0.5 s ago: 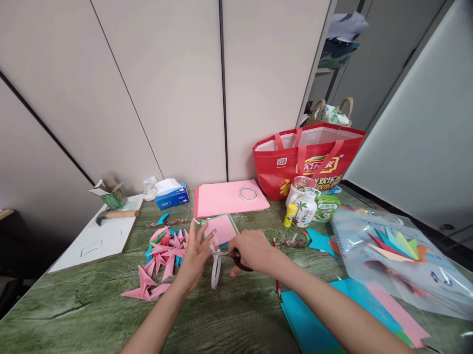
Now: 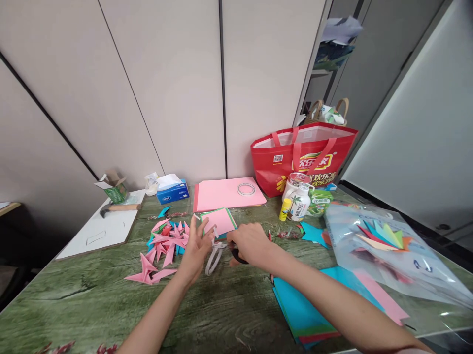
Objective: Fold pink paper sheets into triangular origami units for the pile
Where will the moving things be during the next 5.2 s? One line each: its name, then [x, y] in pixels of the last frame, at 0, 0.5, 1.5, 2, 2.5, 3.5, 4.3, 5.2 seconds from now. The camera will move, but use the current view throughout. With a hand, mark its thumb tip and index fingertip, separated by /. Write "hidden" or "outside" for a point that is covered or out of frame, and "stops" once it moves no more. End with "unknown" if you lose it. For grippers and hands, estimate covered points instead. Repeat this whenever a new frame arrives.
black-handled scissors: [232, 249] [234, 254] [257, 241] [250, 232] stops
thin white tape roll: [214, 260] [216, 259] [233, 254] stops
folded pink origami unit: hidden hidden hidden hidden [193, 246] [212, 232] [198, 239] [211, 245]
small white tape strip: [214, 242] [212, 241] [211, 237] [206, 233] [203, 235] hidden [202, 248] [211, 249]
left hand: [213, 232]/[193, 214] [214, 236]/[199, 213] [189, 232]/[195, 220] [179, 231]/[191, 221] [177, 231]/[168, 217] [197, 239]/[183, 221] [202, 243]/[174, 221] [209, 247]/[184, 224]
right hand: [231, 266]/[234, 247] [240, 250]/[232, 236] [271, 248]/[257, 239] [213, 236]/[216, 235] [209, 240]/[205, 242] [216, 228]/[211, 229] [205, 246]/[207, 246] [218, 230]/[218, 232]

